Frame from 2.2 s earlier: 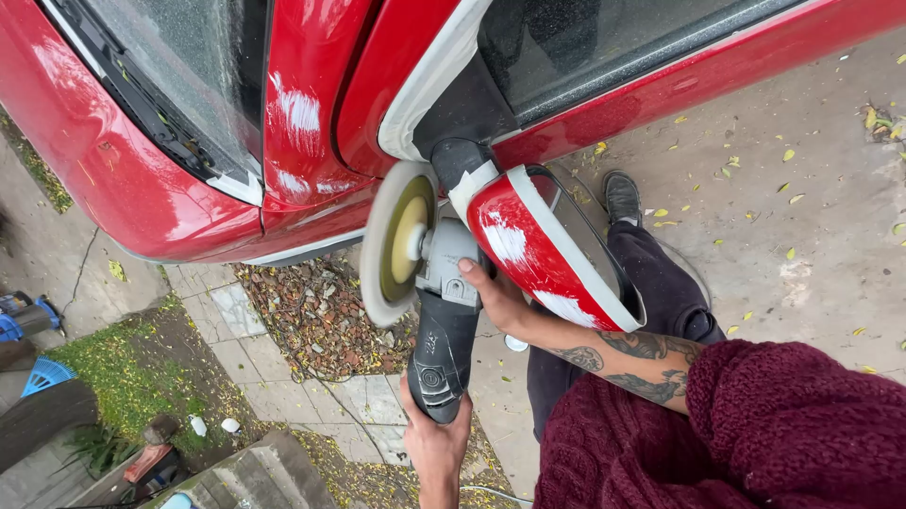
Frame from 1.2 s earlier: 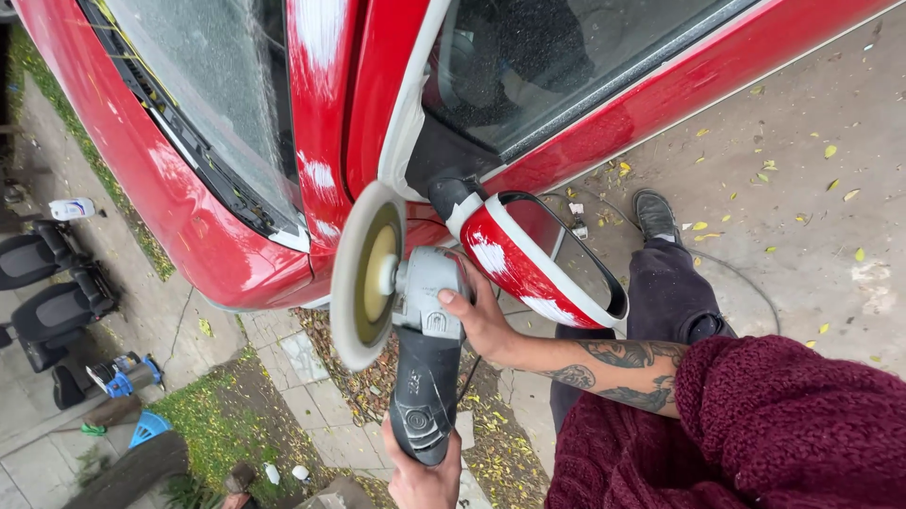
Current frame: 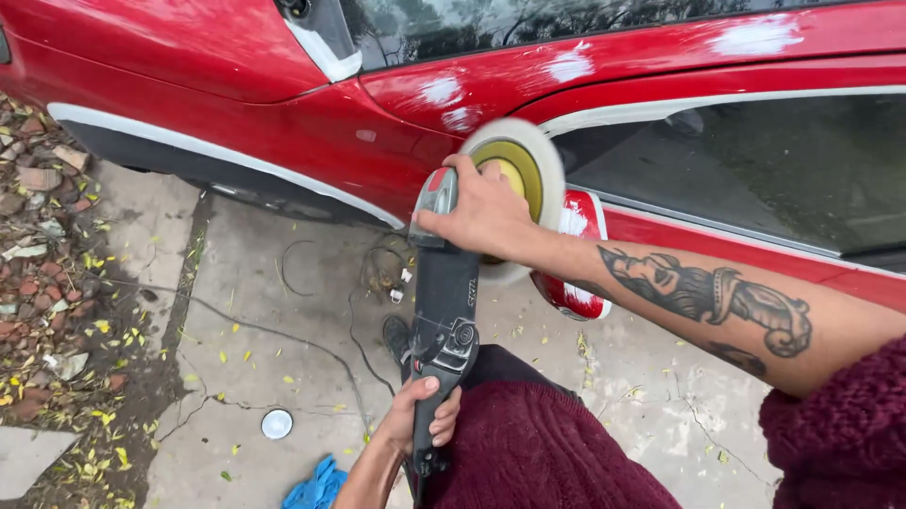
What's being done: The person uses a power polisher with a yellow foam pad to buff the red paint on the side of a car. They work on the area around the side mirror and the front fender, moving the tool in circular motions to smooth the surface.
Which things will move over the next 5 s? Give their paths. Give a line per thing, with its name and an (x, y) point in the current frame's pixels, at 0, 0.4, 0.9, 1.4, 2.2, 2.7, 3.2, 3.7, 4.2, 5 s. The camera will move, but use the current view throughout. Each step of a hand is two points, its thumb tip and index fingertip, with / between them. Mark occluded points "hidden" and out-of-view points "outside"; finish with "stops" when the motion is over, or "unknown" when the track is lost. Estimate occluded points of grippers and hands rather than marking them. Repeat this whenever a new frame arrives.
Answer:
power polisher with yellow pad: (453, 269) (455, 277) (453, 274) (455, 267) (443, 268) (516, 242) (369, 269) (334, 231) (358, 148) (347, 128)
left hand: (432, 378)/(441, 403) (440, 379)/(452, 404) (438, 387)/(462, 382) (437, 383)/(457, 385) (424, 383)/(435, 412) (486, 369)/(490, 372) (384, 411)/(357, 384) (311, 390)/(237, 345) (232, 260)/(194, 167) (189, 216)/(172, 112)
right hand: (418, 221)/(451, 157) (424, 227)/(452, 171) (421, 229)/(450, 168) (427, 220)/(459, 159) (409, 226)/(435, 167) (503, 192)/(538, 126) (450, 349)/(469, 231) (387, 217)/(396, 169) (421, 138)/(432, 118) (415, 132)/(425, 118)

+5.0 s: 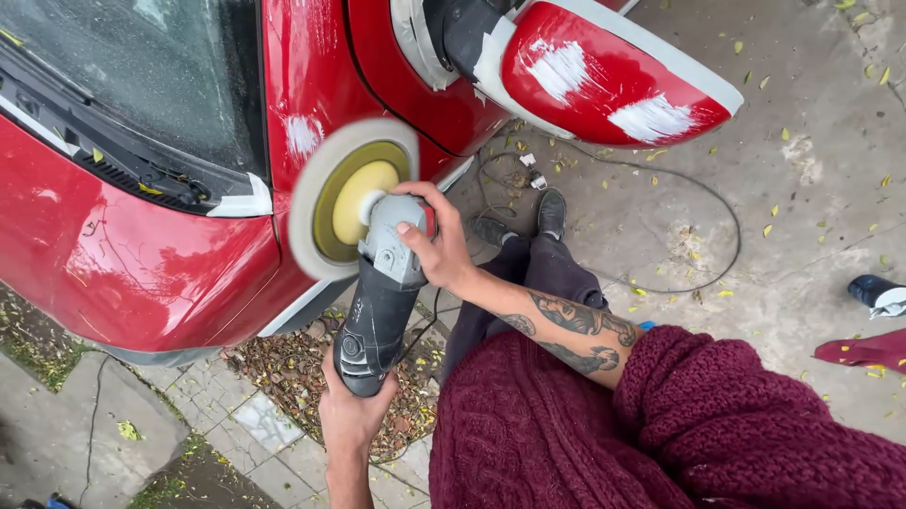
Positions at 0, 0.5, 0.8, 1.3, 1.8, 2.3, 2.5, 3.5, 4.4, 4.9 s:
power polisher with yellow pad: (379, 250) (335, 256) (361, 282) (428, 234) (405, 261) (438, 265) (435, 271) (430, 256) (445, 236) (413, 303)
left hand: (392, 370)/(330, 338) (377, 364)/(309, 344) (397, 391)/(337, 368) (399, 365)/(336, 327) (360, 399)/(293, 357) (453, 392)/(396, 354) (468, 406)/(429, 369) (500, 382)/(463, 346) (515, 347)/(455, 301) (505, 396)/(449, 363)
right hand: (399, 226)/(395, 191) (342, 254)/(330, 204) (369, 271)/(363, 234) (477, 217)/(461, 157) (473, 251)/(447, 194) (432, 235)/(431, 201) (398, 249)/(403, 213) (383, 243)/(379, 201) (402, 258)/(387, 216) (368, 303)/(352, 274)

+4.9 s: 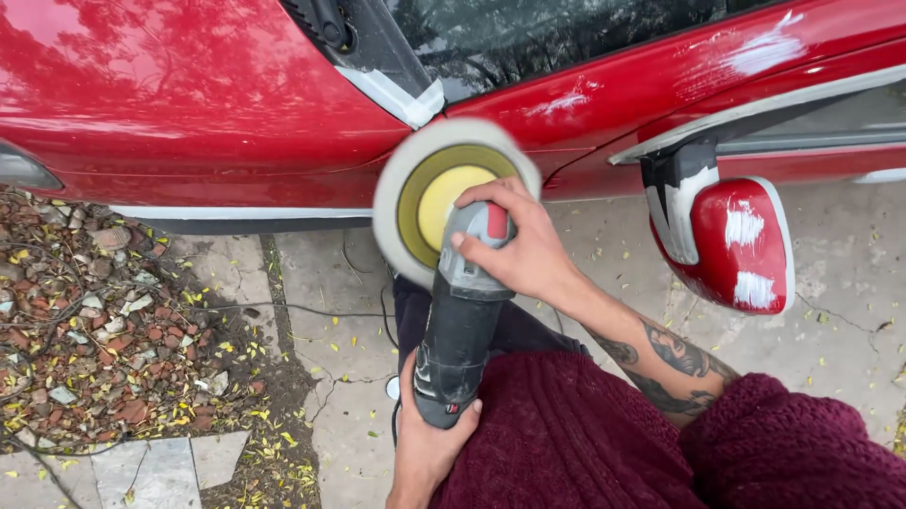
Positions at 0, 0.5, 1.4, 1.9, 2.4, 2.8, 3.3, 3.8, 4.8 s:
power polisher with yellow pad: (467, 269) (612, 234) (450, 272) (623, 232) (416, 261) (403, 279) (524, 291) (542, 283) (516, 307)
left hand: (477, 401)/(417, 345) (544, 381)/(499, 303) (442, 439)/(383, 367) (532, 387)/(503, 296) (422, 430)/(367, 364) (423, 439)/(357, 384) (498, 439)/(453, 368) (508, 417)/(465, 341) (500, 449)/(463, 383)
right hand: (461, 240)/(464, 203) (602, 220)/(621, 179) (433, 226)/(442, 193) (631, 202)/(656, 153) (403, 219)/(408, 180) (384, 236)/(386, 201) (529, 243)/(533, 221) (544, 261)/(554, 221) (507, 293)/(513, 237)

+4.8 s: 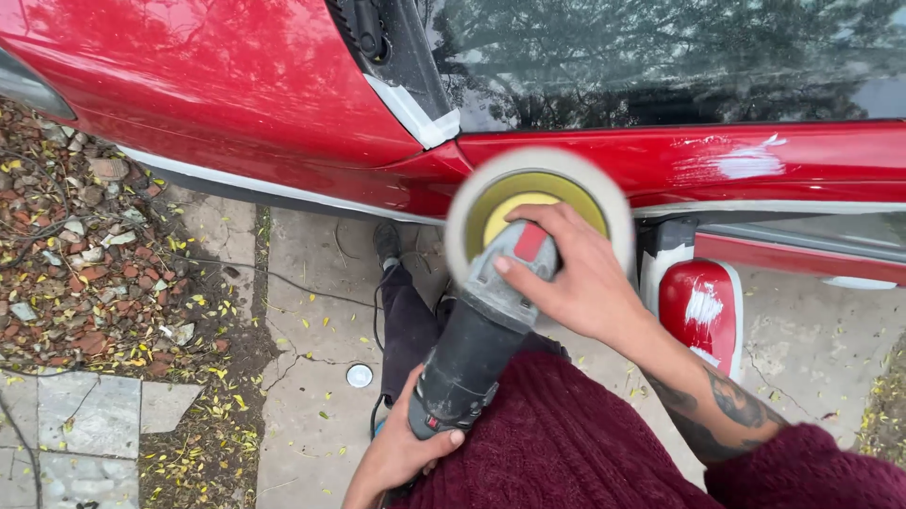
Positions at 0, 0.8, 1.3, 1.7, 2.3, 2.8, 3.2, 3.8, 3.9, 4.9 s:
power polisher with yellow pad: (503, 290) (432, 252) (455, 235) (646, 233) (475, 242) (441, 231) (657, 190) (658, 121) (643, 129) (676, 108)
left hand: (461, 431)/(432, 364) (437, 408)/(390, 349) (442, 395)/(398, 334) (537, 377)/(511, 287) (454, 393)/(409, 324) (424, 383)/(373, 318) (519, 345)/(476, 251) (501, 205)/(505, 92) (481, 203)/(493, 92) (483, 164)/(511, 35)
right hand: (502, 267)/(517, 214) (423, 221)/(426, 178) (454, 197)/(460, 155) (674, 196)/(689, 155) (487, 202)/(491, 157) (449, 188)/(453, 143) (702, 159)/(715, 115) (747, 112)/(784, 101) (725, 127)/(760, 116) (780, 147)/(814, 129)

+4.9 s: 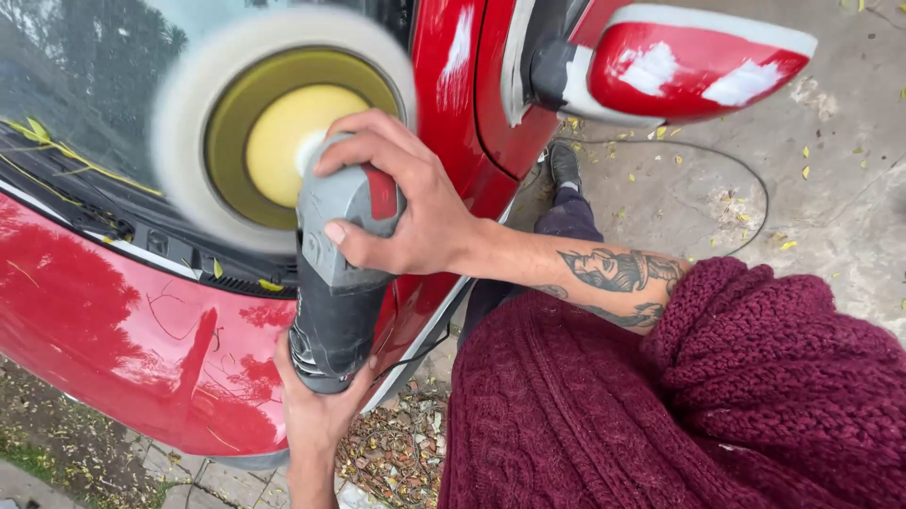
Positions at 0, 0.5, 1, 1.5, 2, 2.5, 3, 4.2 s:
power polisher with yellow pad: (337, 219) (212, 59) (291, 138) (325, 258) outside outside (314, 223) hidden
left hand: (370, 363)/(284, 326) (293, 260)/(139, 192) (343, 336)/(228, 281) (368, 395)/(284, 358) (262, 280)/(109, 207) (205, 194)/outside (361, 369)/(278, 325) (141, 173)/outside

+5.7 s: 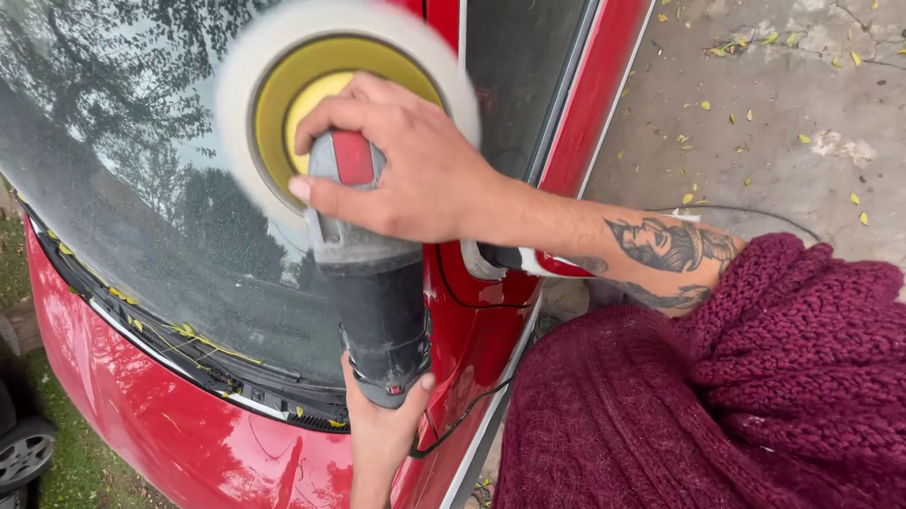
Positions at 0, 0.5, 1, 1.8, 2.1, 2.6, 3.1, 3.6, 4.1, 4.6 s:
power polisher with yellow pad: (365, 219) (274, 83) (324, 167) (408, 244) (393, 208) (301, 106) (336, 151) (419, 282) (391, 259) (303, 144)
left hand: (428, 379)/(377, 340) (360, 279)/(313, 246) (400, 320)/(372, 304) (463, 364)/(426, 335) (463, 342)/(420, 312) (403, 276)/(379, 260) (409, 319)/(362, 288) (462, 396)/(416, 366) (456, 390)/(409, 358) (417, 310)/(400, 299)

